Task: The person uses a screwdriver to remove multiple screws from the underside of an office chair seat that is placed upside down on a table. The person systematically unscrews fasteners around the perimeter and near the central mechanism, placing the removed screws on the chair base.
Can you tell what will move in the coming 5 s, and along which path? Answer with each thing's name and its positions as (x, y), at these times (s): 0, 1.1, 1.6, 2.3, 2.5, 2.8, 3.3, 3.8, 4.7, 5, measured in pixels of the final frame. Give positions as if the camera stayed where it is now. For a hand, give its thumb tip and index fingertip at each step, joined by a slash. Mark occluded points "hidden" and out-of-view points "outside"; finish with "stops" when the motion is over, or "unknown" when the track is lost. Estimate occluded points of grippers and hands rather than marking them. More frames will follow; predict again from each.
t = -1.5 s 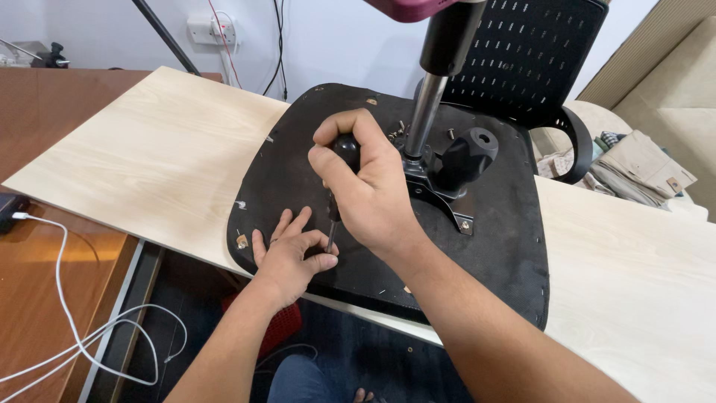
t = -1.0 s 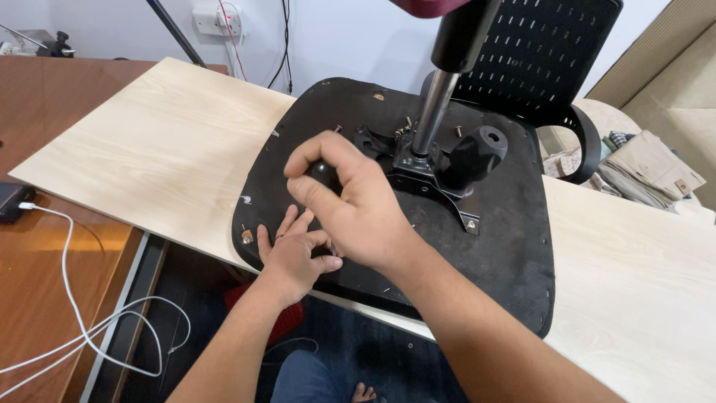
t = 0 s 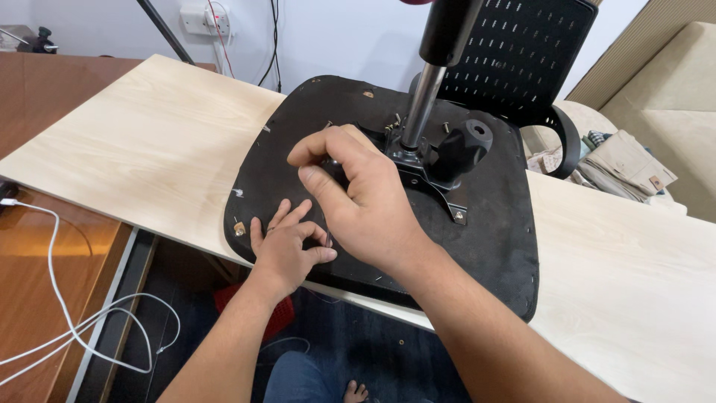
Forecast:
black-handled screwdriver: (335, 179) (342, 204) (320, 205) (321, 188) (321, 187) (327, 184) (337, 180) (366, 179) (374, 195) (374, 198)
left hand: (336, 257)/(326, 254) (331, 262)/(326, 252) (330, 256)/(320, 254) (327, 255)/(320, 253) (328, 253)/(323, 253) (329, 256)/(323, 253) (328, 256)/(324, 252) (331, 244)/(336, 241) (329, 251)/(329, 257) (326, 261)/(328, 254)
right hand: (306, 171)/(300, 162) (328, 165)/(323, 156) (293, 164)/(308, 156) (318, 174)/(305, 144) (311, 161)/(324, 150) (317, 167)/(311, 145) (328, 168)/(321, 145) (361, 149)/(384, 149) (366, 175)/(384, 171) (371, 175)/(388, 171)

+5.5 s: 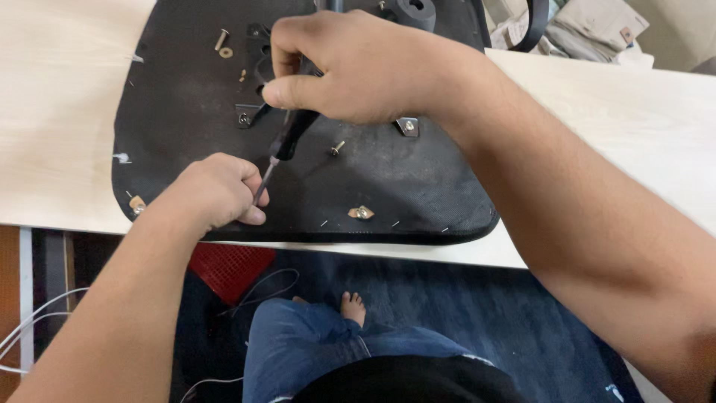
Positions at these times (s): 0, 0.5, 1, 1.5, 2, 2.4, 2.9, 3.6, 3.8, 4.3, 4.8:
black-handled screwdriver: (293, 129) (293, 126) (291, 122) (299, 126) (277, 119) (259, 113) (247, 121) (257, 126) (252, 127) (249, 122) (233, 116)
left hand: (259, 220)/(258, 206) (259, 223)/(260, 208) (260, 225)/(260, 213) (263, 223)/(263, 211) (271, 220)/(272, 203) (270, 214)/(270, 199) (270, 217)/(269, 203) (271, 219)/(271, 204) (273, 220)/(273, 205) (278, 218)/(278, 201) (281, 215)/(280, 199)
right hand: (278, 95)/(305, 84) (272, 92)/(296, 78) (265, 83)/(285, 76) (268, 87)/(294, 82) unknown

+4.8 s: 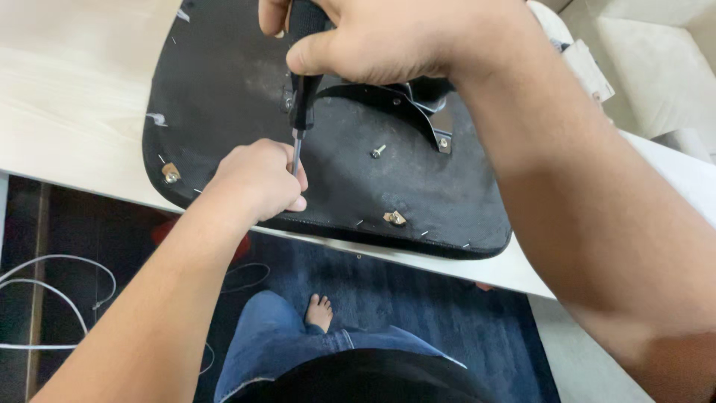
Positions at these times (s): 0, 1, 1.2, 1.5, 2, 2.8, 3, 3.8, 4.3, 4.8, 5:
black-handled screwdriver: (303, 95) (302, 116) (294, 114) (294, 108) (289, 111) (293, 106) (296, 114) (286, 142) (290, 131) (290, 122) (295, 122)
left hand: (299, 205)/(299, 189) (290, 179)/(299, 182) (295, 182)/(299, 167) (315, 119)/(294, 94) (316, 127)/(301, 94) (300, 195)/(294, 189) (300, 199)/(297, 191) (294, 199)/(296, 189) (297, 205)/(293, 194) stops
right hand: (286, 59)/(273, 26) (289, 101)/(269, 67) (262, 70)/(282, 40) (290, 91)/(283, 70) (266, 91)/(285, 64) (269, 80)/(281, 43) (271, 80)/(282, 41) (279, 125)/(267, 84) (281, 109)/(296, 82) (282, 95)/(303, 68) (299, 105)/(290, 64)

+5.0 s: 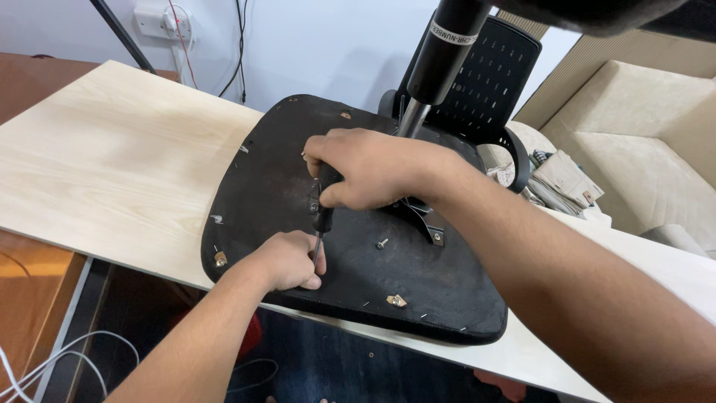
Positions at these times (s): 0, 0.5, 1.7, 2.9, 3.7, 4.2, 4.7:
black-handled screwdriver: (324, 213) (315, 220) (311, 217) (310, 209) (313, 210) (303, 207) (297, 211)
left hand: (317, 287)/(319, 273) (313, 284)/(318, 274) (311, 282)/(312, 272) (309, 281)/(313, 270) (309, 278)/(312, 268) stops
right hand: (328, 201)/(323, 176) (314, 204)/(313, 175) (299, 207)/(296, 180) (307, 187)/(321, 173) (303, 194)/(306, 161) (287, 185)/(307, 173) (303, 182)/(291, 189)

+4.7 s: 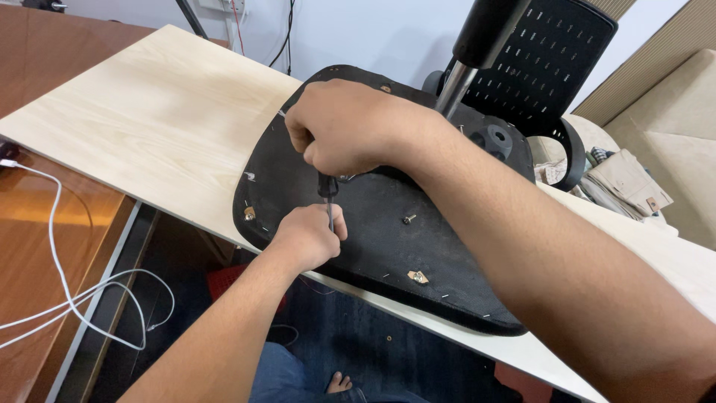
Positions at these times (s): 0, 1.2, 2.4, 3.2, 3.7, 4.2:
black-handled screwdriver: (327, 180) (347, 178) (353, 169) (360, 173) (354, 166) (340, 172)
right hand: (335, 151)/(323, 157) (348, 159)/(352, 138) (346, 141)/(363, 130) (376, 161)/(357, 143) (344, 156)/(341, 138) (346, 161)/(332, 132)

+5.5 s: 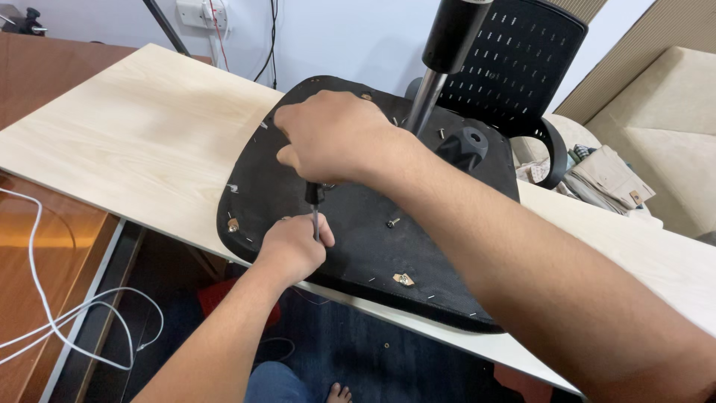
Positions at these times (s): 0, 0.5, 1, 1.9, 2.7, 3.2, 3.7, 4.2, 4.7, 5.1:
black-handled screwdriver: (314, 190) (322, 189) (330, 182) (315, 189) (315, 191) (320, 193) (324, 199) (315, 195) (308, 195) (318, 197)
left hand: (312, 245)/(326, 245) (311, 247)/(326, 246) (315, 243)/(327, 244) (337, 203)/(313, 191) (328, 196)/(319, 178) (329, 198)/(326, 179) (336, 205)/(331, 185) (334, 202)/(320, 188) (329, 202)/(312, 193) (327, 206)/(319, 188)
right hand: (297, 158)/(305, 141) (316, 164)/(329, 155) (324, 165)/(343, 149) (317, 168)/(306, 144) (324, 182)/(313, 167) (321, 181)/(317, 158) (309, 189)/(342, 168) (299, 162)/(314, 152) (287, 163)/(296, 153) (312, 180)/(327, 170)

